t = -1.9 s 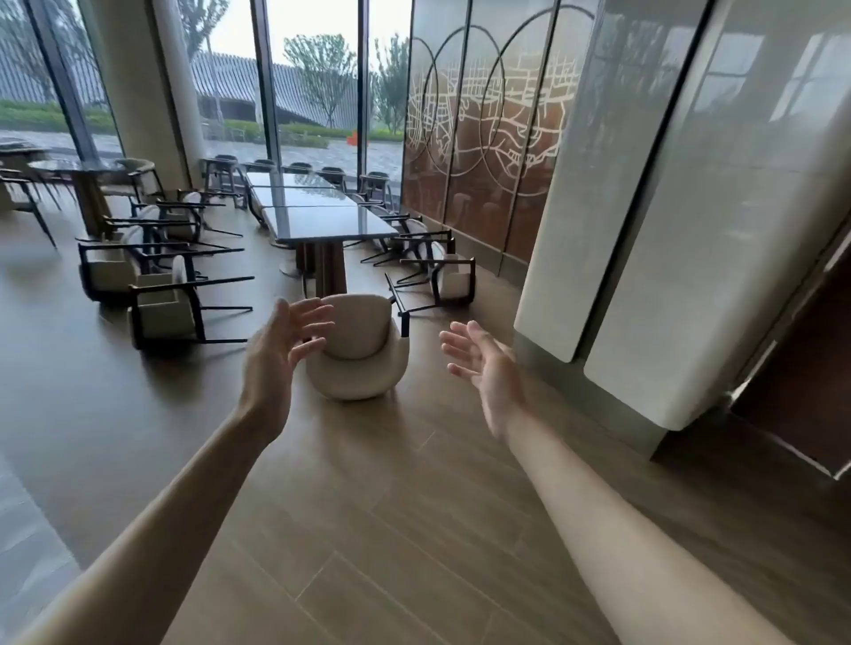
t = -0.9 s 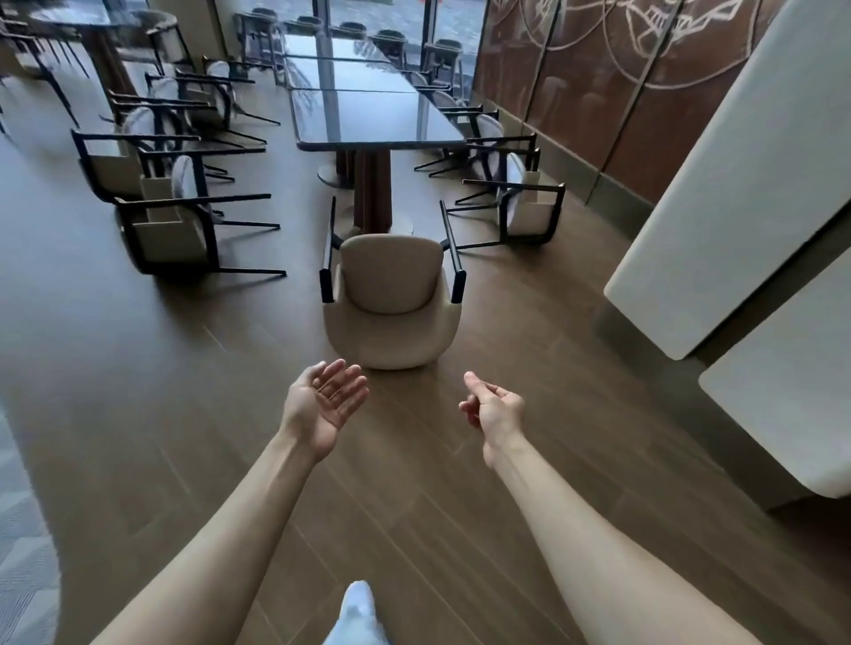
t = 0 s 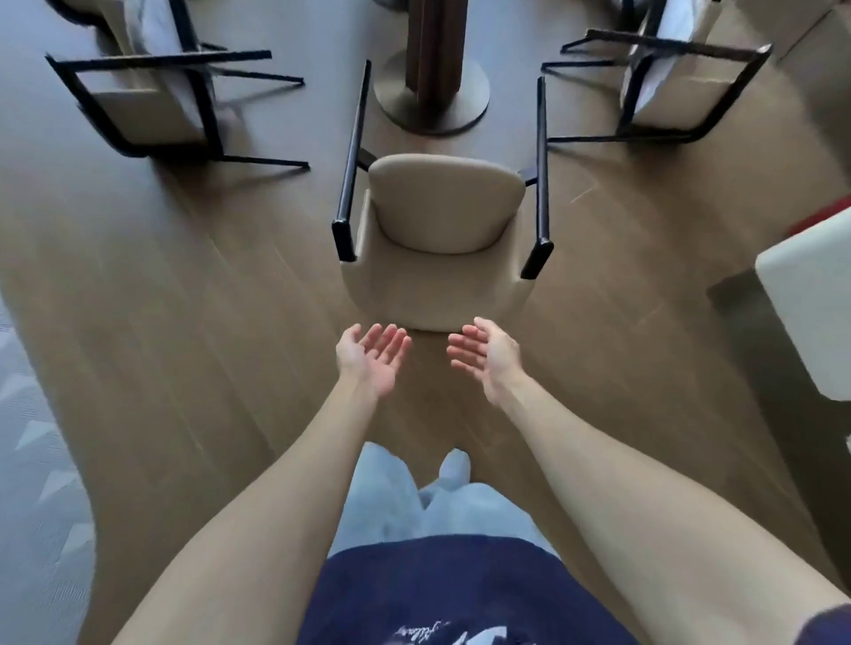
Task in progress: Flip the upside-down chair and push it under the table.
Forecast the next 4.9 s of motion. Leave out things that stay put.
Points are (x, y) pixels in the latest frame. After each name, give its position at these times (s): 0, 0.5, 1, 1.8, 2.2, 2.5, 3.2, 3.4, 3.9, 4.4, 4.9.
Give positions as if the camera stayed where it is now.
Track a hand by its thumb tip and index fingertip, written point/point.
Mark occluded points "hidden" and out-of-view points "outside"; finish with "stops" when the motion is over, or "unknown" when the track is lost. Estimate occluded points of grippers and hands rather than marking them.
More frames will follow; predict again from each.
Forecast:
beige armchair with black legs: (443, 233) (443, 233) (443, 233) (446, 265) (458, 243) (467, 197) (460, 127) (460, 101) (450, 101) (442, 119) (442, 119)
left hand: (365, 329)/(385, 331) (400, 297)/(401, 320) (416, 313)/(416, 331) (417, 312)/(419, 318) (434, 308)/(431, 328) (458, 251)/(451, 281) (451, 136)/(424, 191) (451, 88)/(433, 128) (447, 63)/(430, 102) (623, 4)/(631, 3) outside
right hand: (473, 324)/(461, 334) (438, 304)/(439, 309) (450, 316)/(450, 327) (459, 313)/(461, 325) (486, 309)/(494, 344) (517, 256)/(527, 292) (513, 145)/(533, 174) (512, 97)/(534, 127) (510, 74)/(531, 105) (658, 19)/(651, 35) outside

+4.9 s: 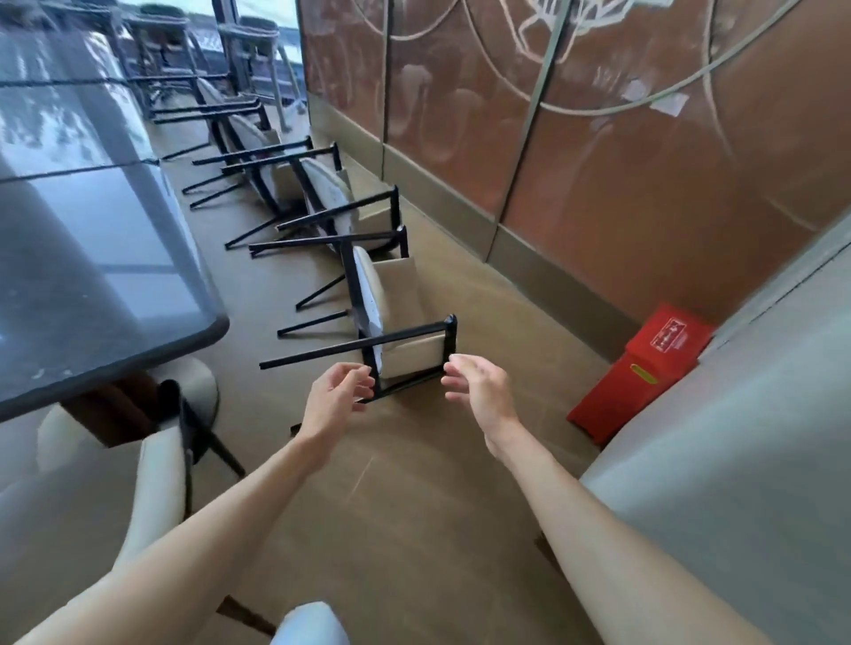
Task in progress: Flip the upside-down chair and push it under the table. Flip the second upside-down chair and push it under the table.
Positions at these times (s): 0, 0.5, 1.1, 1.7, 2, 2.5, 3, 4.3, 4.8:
beige armchair with black legs: (392, 319) (392, 319) (392, 319) (392, 319) (392, 319) (392, 319) (387, 345) (366, 270) (333, 281)
left hand: (361, 373)/(370, 377) (449, 243)/(455, 248) (462, 220)/(468, 225) (446, 240)/(454, 236) (442, 273)/(447, 273) (438, 328)/(443, 325) (432, 351)/(432, 364) (421, 258)/(430, 276) unknown
right hand: (454, 363)/(445, 364) (513, 251)/(510, 251) (523, 208)/(521, 212) (468, 213)/(468, 215) (437, 247)/(437, 251) (432, 314)/(437, 317) (421, 329)/(421, 339) (410, 240)/(416, 249) unknown

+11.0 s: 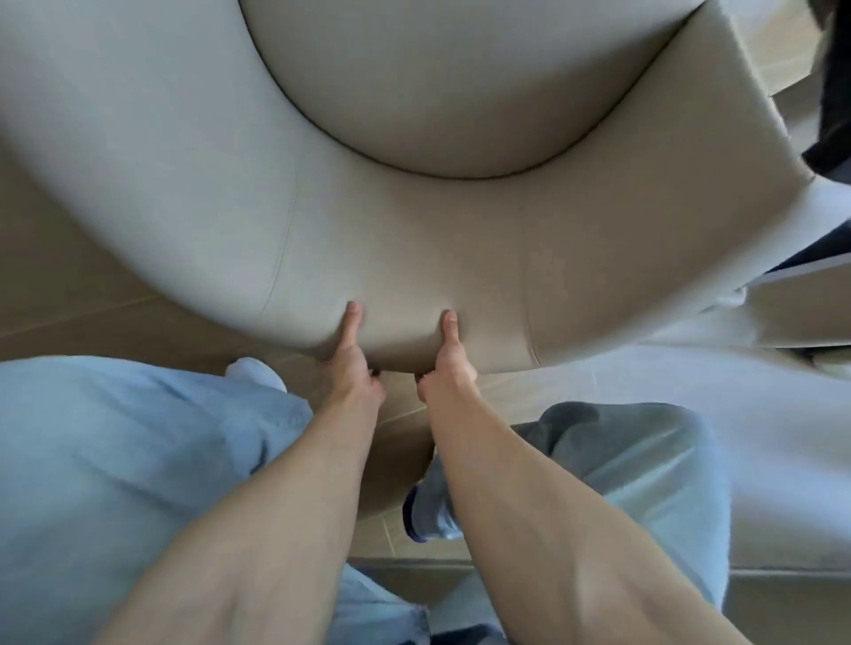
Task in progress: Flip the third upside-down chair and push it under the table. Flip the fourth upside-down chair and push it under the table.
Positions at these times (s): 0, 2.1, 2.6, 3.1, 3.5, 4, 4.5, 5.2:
beige armchair with black legs: (439, 166) hidden outside outside stops

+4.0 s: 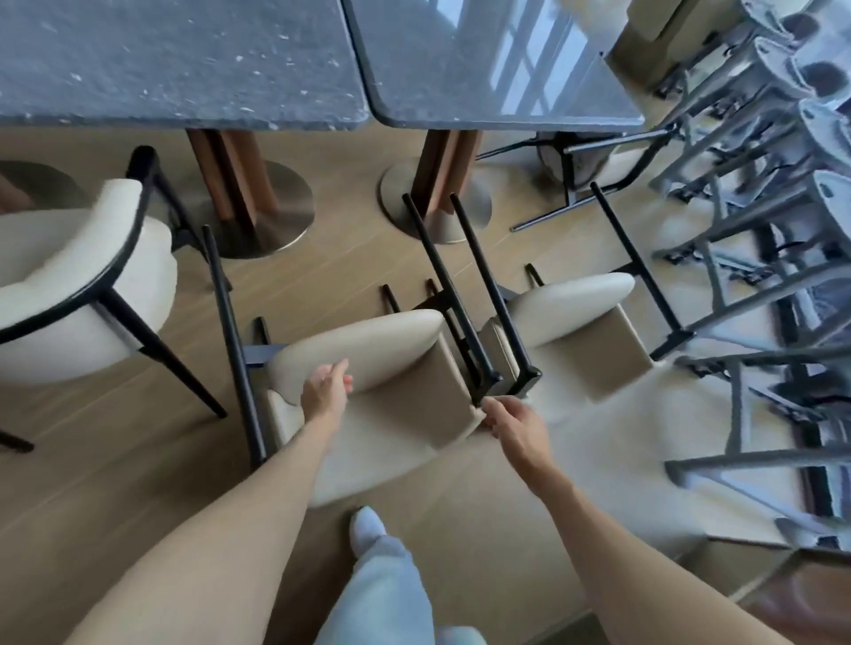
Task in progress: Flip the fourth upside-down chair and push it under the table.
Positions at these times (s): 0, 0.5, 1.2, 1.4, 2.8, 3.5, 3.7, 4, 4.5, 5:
beige armchair with black legs: (372, 392) (372, 392) (372, 392) (372, 392) (375, 394) (359, 343) (354, 327) (344, 289) (337, 277) (334, 276)
left hand: (343, 364)/(351, 377) (349, 425)/(352, 432) (372, 454)/(373, 470) (372, 466)/(372, 481) (374, 497)/(362, 519) unknown
right hand: (485, 400)/(477, 408) (429, 404)/(425, 414) (395, 445)/(405, 457) (402, 451)/(411, 468) (430, 466)/(446, 493) unknown

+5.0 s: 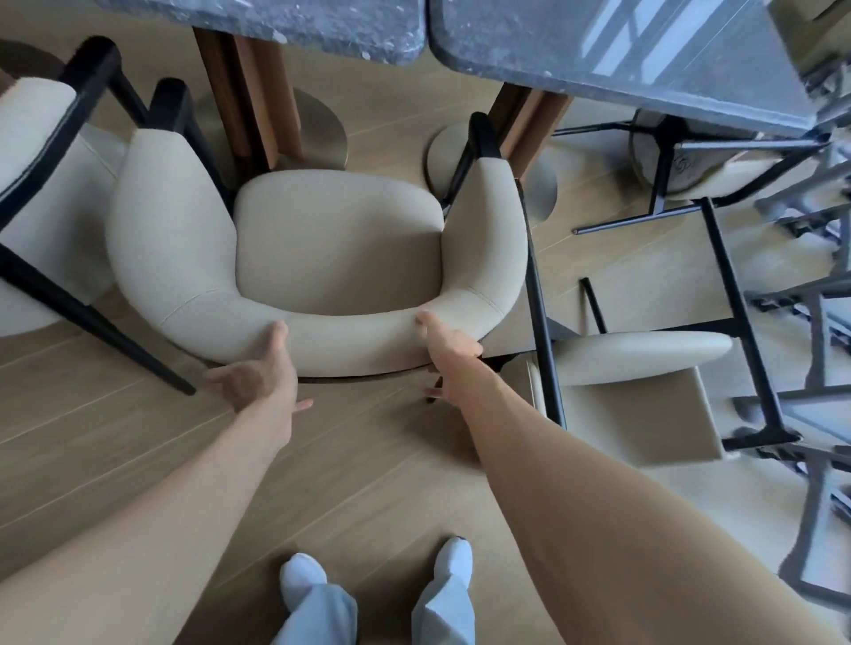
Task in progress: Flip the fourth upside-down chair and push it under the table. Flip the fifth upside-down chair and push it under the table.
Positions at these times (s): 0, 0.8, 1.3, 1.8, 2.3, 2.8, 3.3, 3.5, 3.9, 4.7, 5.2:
beige armchair with black legs: (332, 266) (449, 271) (449, 271) (449, 271) (449, 271) (449, 271) hidden hidden hidden hidden hidden
beige armchair with black legs: (632, 392) (632, 392) (632, 392) (632, 392) (632, 392) (632, 392) (632, 392) (632, 392) (607, 423) (628, 424) (782, 410)
left hand: (282, 321)/(244, 368) outside outside outside outside (652, 409)/(655, 417) (576, 444)/(577, 460) (560, 450)/(565, 461) (552, 459)/(548, 466) (568, 463)/(551, 464) (636, 480)/(617, 495)
right hand: (423, 314)/(439, 349) outside outside outside outside (707, 412)/(698, 418) (607, 447)/(599, 464) (589, 452)/(580, 475) (584, 456)/(571, 465) (603, 457)/(595, 459) (675, 475)/(680, 500)

